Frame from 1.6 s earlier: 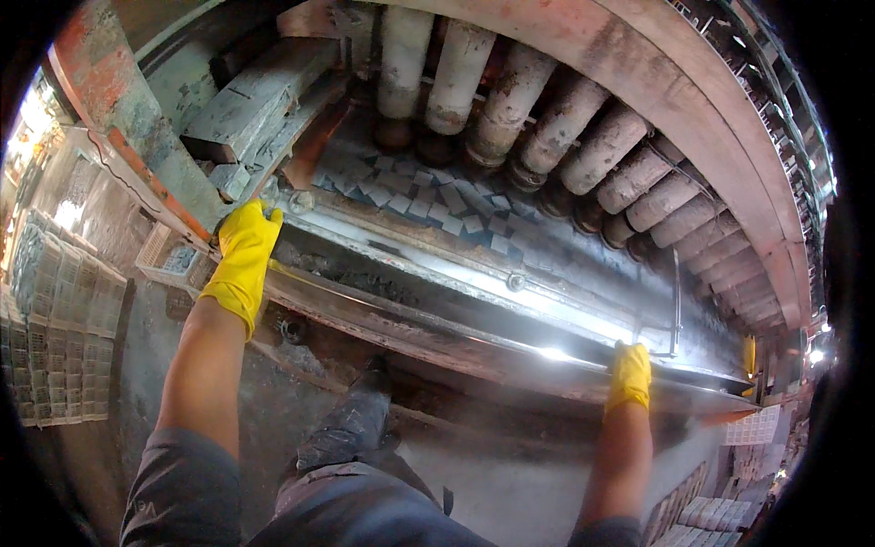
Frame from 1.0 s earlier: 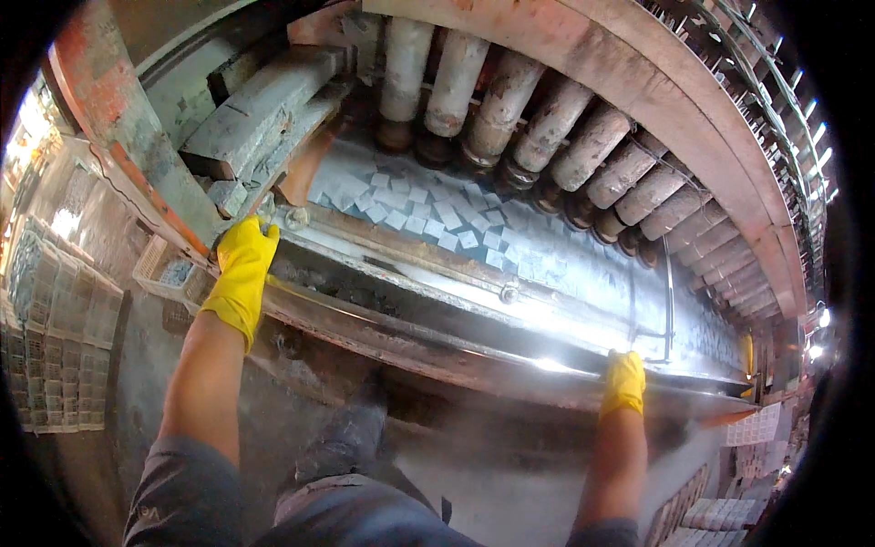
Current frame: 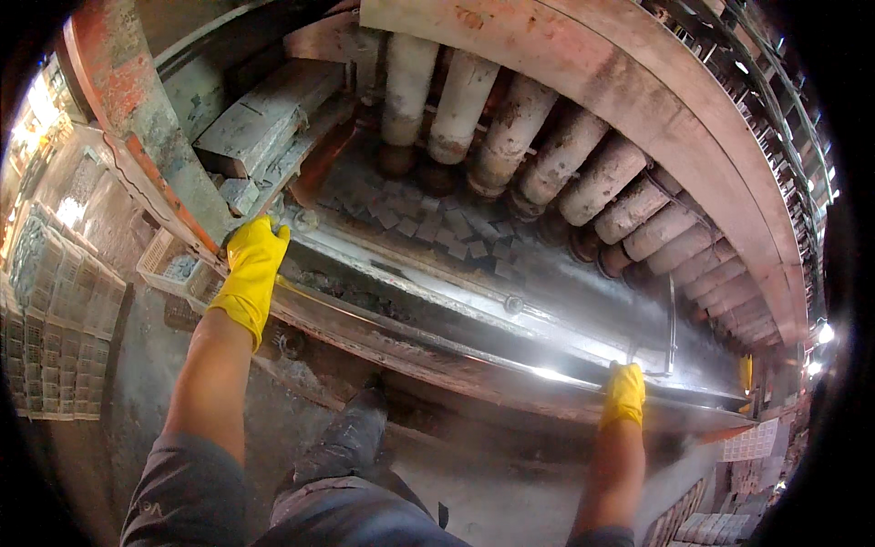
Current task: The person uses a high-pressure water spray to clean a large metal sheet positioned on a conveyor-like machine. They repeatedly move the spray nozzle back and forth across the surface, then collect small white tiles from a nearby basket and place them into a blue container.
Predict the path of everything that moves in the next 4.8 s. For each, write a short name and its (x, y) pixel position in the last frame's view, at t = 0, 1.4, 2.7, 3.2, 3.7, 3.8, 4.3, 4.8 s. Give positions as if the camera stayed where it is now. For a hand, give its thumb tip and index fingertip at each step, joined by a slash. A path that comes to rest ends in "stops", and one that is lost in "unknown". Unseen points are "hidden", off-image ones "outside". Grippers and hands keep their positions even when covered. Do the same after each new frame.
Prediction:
left hand: (284, 229)/(268, 225) (289, 212)/(270, 210) (293, 213)/(276, 209) (290, 220)/(275, 216) (290, 223)/(272, 215) stops
right hand: (615, 362)/(619, 375) (619, 344)/(627, 350) (621, 342)/(627, 353) (615, 354)/(617, 360) (615, 356)/(620, 367) (615, 354)/(618, 367) (615, 361)/(617, 376) (613, 365)/(617, 379)

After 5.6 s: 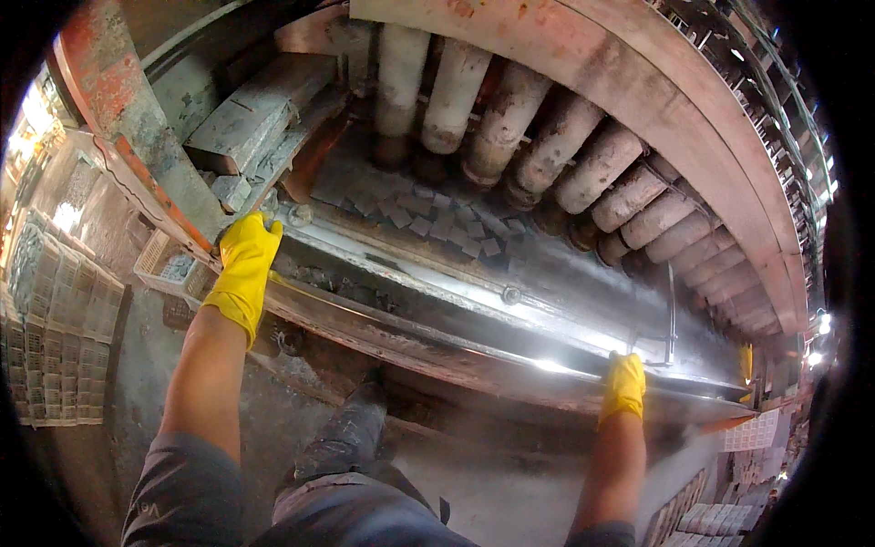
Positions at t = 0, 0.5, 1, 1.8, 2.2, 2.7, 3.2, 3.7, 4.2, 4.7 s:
left hand: (277, 224)/(261, 220) (276, 220)/(261, 219) (282, 216)/(267, 214) (282, 206)/(263, 207) (285, 206)/(266, 206) (283, 213)/(266, 211) (281, 217)/(266, 217) (283, 221)/(266, 213) (283, 227)/(267, 224) (303, 250)/(288, 237)
right hand: (614, 350)/(617, 365) (613, 344)/(619, 355) (618, 343)/(626, 352) (618, 327)/(625, 338) (618, 327)/(625, 337) (616, 334)/(624, 343) (612, 340)/(622, 349) (616, 350)/(620, 360) (609, 361)/(619, 368) (575, 354)/(587, 362)

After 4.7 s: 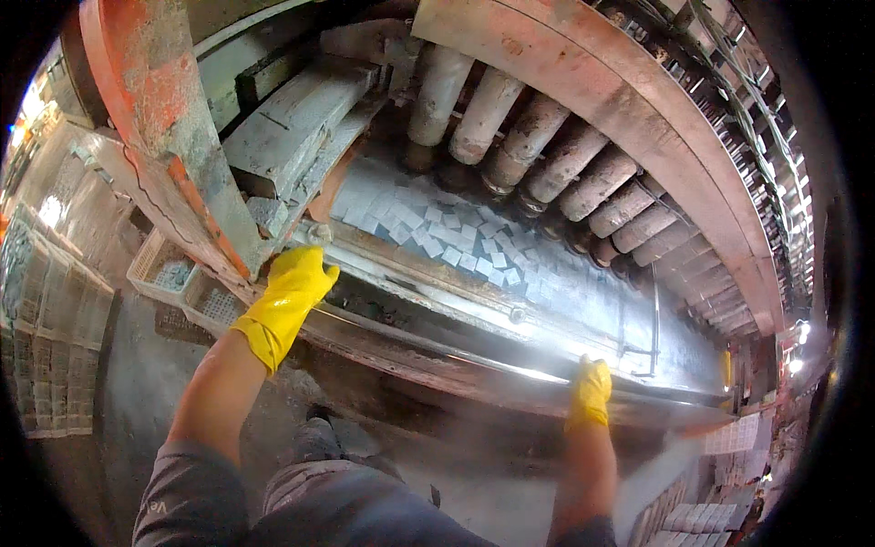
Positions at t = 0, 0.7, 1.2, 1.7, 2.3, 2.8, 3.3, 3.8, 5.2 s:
left hand: (332, 267)/(314, 254) (345, 273)/(338, 251) (333, 259)/(325, 228) (343, 250)/(335, 225) (322, 223)/(327, 210) (337, 212)/(342, 201) (341, 214)/(347, 203) unknown
right hand: (581, 357)/(591, 364) (575, 338)/(588, 350) (583, 327)/(605, 336) (583, 323)/(602, 331) (582, 297)/(597, 307) (584, 287)/(599, 298) (584, 291)/(600, 301) (588, 318)/(601, 329) (580, 359)/(595, 364)

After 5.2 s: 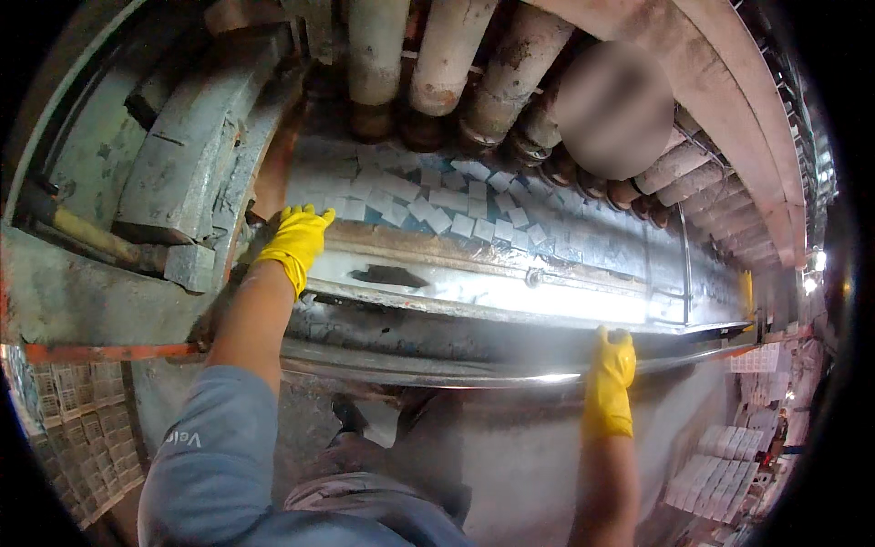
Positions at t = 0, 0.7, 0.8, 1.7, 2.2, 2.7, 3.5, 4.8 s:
left hand: (315, 234)/(330, 215) (315, 242)/(333, 214) (314, 242)/(333, 214) (318, 231)/(337, 205) (321, 217)/(338, 201) (319, 200)/(330, 189) (317, 178)/(311, 166) (303, 225)/(301, 221)
right hand: (602, 327)/(619, 331) (600, 335)/(617, 340) (600, 335)/(617, 340) (608, 308)/(625, 314) (607, 293)/(625, 300) (601, 258)/(618, 269) (597, 253)/(614, 254) (602, 292)/(620, 300)

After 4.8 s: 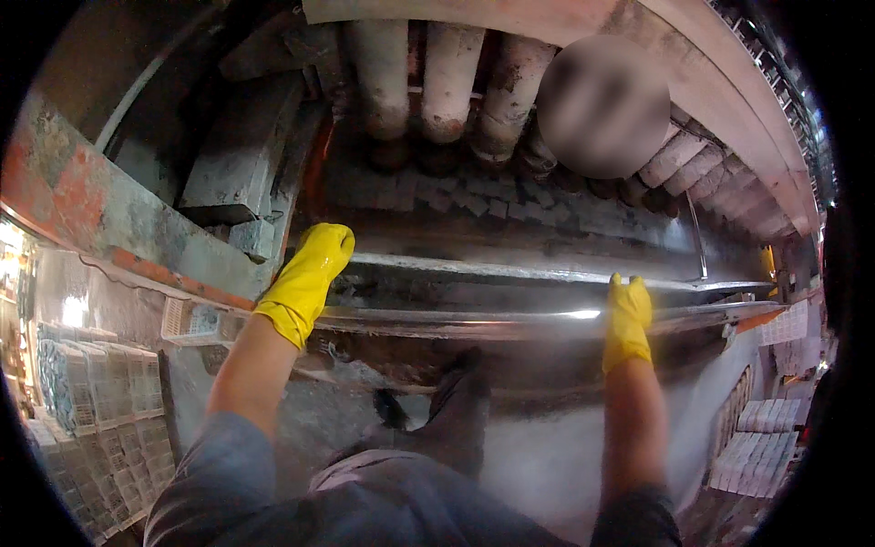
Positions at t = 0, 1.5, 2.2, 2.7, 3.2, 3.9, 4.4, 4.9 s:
left hand: (350, 240)/(347, 236) (347, 272)/(344, 269) (343, 251)/(338, 247) (349, 235)/(346, 230) (520, 332)/(533, 304) (574, 310)/(576, 280) (545, 287)/(552, 251) (662, 313)/(681, 292)
right hand: (617, 275)/(635, 280) (614, 320)/(631, 327) (614, 294)/(633, 301) (613, 273)/(630, 283) (610, 269)/(624, 276) (583, 324)/(602, 299) (585, 507)/(590, 498) (598, 492)/(593, 490)

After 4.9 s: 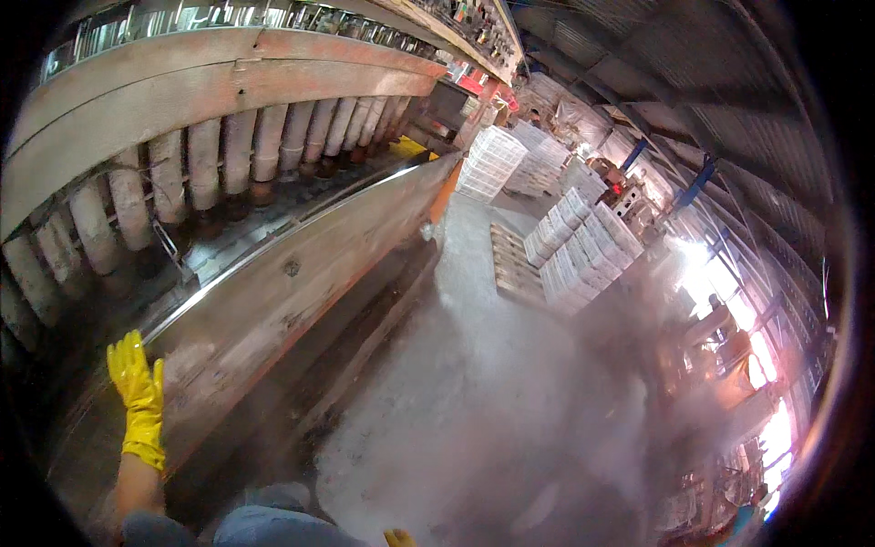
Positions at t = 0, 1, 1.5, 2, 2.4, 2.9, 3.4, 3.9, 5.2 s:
left hand: (153, 364)/(133, 332) (269, 256)/(261, 228) (329, 212)/(322, 191) (408, 181)/(405, 164) (421, 172)/(417, 157) (415, 167)/(413, 156) (419, 166)/(420, 155) (418, 200)/(411, 202) (401, 140)/(393, 136)
right hand: (384, 521)/(386, 517) (464, 379)/(465, 380) (489, 308)/(489, 308) (497, 291)/(497, 295) (505, 273)/(504, 276) (507, 241)/(506, 243) (507, 256)/(507, 259) (492, 223)/(492, 228) (476, 172)/(477, 178)

